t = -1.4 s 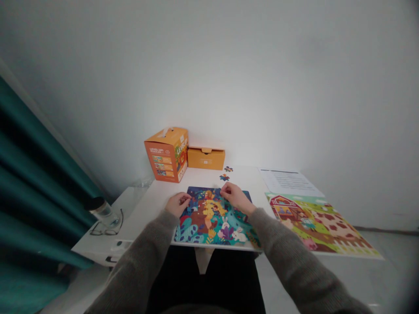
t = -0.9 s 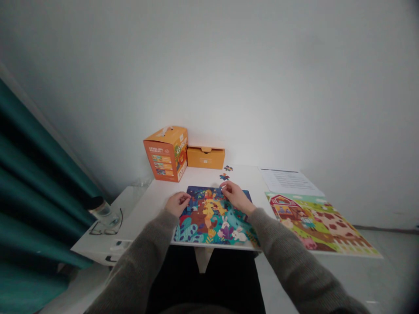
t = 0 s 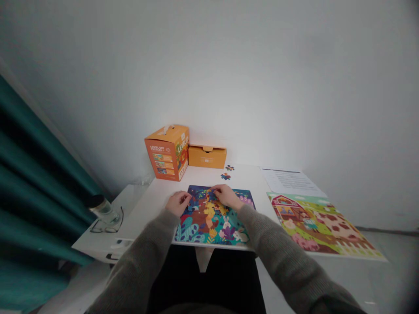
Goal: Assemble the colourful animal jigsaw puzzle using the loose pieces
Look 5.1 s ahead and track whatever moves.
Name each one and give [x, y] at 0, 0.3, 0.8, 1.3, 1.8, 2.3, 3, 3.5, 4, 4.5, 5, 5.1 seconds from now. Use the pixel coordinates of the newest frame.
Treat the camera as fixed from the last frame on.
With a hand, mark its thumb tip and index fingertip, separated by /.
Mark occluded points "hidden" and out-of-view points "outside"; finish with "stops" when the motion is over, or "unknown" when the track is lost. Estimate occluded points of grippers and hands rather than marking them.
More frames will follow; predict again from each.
blue and orange jigsaw piece: [226, 176] [226, 176] [226, 176] [226, 176] [226, 176] [226, 176] [226, 176] [224, 176] [216, 184] [209, 196] [206, 195] [209, 198]
left hand: [189, 197]/[191, 199] [189, 197]/[191, 199] [189, 197]/[191, 199] [190, 198]/[192, 199] [199, 209]/[204, 201] [206, 210]/[208, 200] [188, 186]/[192, 188] [192, 190]/[195, 193] [195, 193]/[197, 195] [200, 198]/[202, 195] [204, 203]/[199, 209] [203, 201]/[200, 209]
right hand: [215, 192]/[210, 191] [214, 192]/[210, 191] [217, 194]/[218, 195] [213, 203]/[210, 196] [210, 203]/[206, 197] [224, 201]/[217, 199] [233, 185]/[231, 184] [224, 180]/[229, 177] [221, 186]/[218, 183] [214, 201]/[210, 198] [210, 194]/[207, 191] [212, 196]/[208, 196]

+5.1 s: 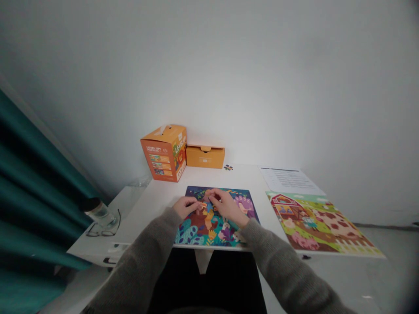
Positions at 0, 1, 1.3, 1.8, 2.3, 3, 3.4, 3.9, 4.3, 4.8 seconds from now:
blue and orange jigsaw piece: [208, 199] [203, 204] [203, 204] [204, 205] [207, 207] [207, 207] hidden hidden hidden hidden
multicoloured jigsaw piece: [228, 167] [228, 167] [228, 167] [228, 167] [228, 167] [228, 167] [228, 167] [228, 169] [228, 173] [224, 195]
left hand: [202, 203]/[199, 210] [200, 202]/[201, 208] [201, 202]/[201, 208] [201, 203]/[202, 208] [203, 206]/[207, 212] [205, 209]/[207, 214] [204, 208]/[206, 213] [204, 208]/[206, 210] stops
right hand: [210, 197]/[207, 197] [210, 201]/[206, 206] [209, 202]/[206, 205] [208, 212]/[206, 204] [215, 224]/[209, 214] [221, 211]/[217, 204] [232, 179]/[228, 174] [230, 172]/[229, 171] [229, 178]/[230, 176] [224, 194]/[226, 198]

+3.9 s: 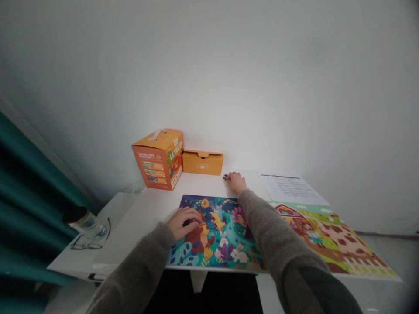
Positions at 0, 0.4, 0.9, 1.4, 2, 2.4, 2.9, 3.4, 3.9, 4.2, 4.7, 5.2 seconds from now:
multicoloured jigsaw piece: [227, 177] [226, 182] [222, 210] [232, 222] [240, 214] [233, 219] [229, 220] [220, 209] stops
left hand: [199, 222]/[202, 224] [198, 222]/[202, 224] [198, 222]/[201, 223] [197, 221]/[201, 222] [197, 220]/[200, 221] [197, 219]/[200, 222] [198, 219]/[200, 222] [198, 219]/[200, 222] [209, 215]/[210, 217] [215, 217]/[216, 213] stops
right hand: [228, 180]/[227, 178] [227, 186]/[229, 184] [222, 206]/[224, 211] [234, 215]/[237, 224] [244, 208]/[245, 217] [236, 213]/[240, 223] [234, 214]/[236, 223] [222, 204]/[224, 210] [226, 205]/[224, 206] [227, 215]/[223, 213] [231, 217]/[222, 213] [230, 220]/[220, 215]

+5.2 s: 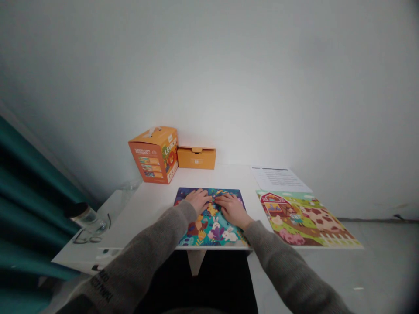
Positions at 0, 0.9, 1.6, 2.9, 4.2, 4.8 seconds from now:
blue patterned jigsaw piece: hidden [176, 198] [191, 194] [212, 198] [205, 203] [206, 203]
left hand: [209, 204]/[210, 202] [175, 212]/[178, 201] [194, 201]/[191, 198] [211, 201]/[210, 196] [201, 206]/[202, 209] [203, 212]/[205, 214]
right hand: [221, 207]/[213, 203] [219, 206]/[213, 203] [217, 207]/[213, 204] [216, 199]/[219, 206] [210, 201]/[207, 203] [214, 203]/[211, 204]

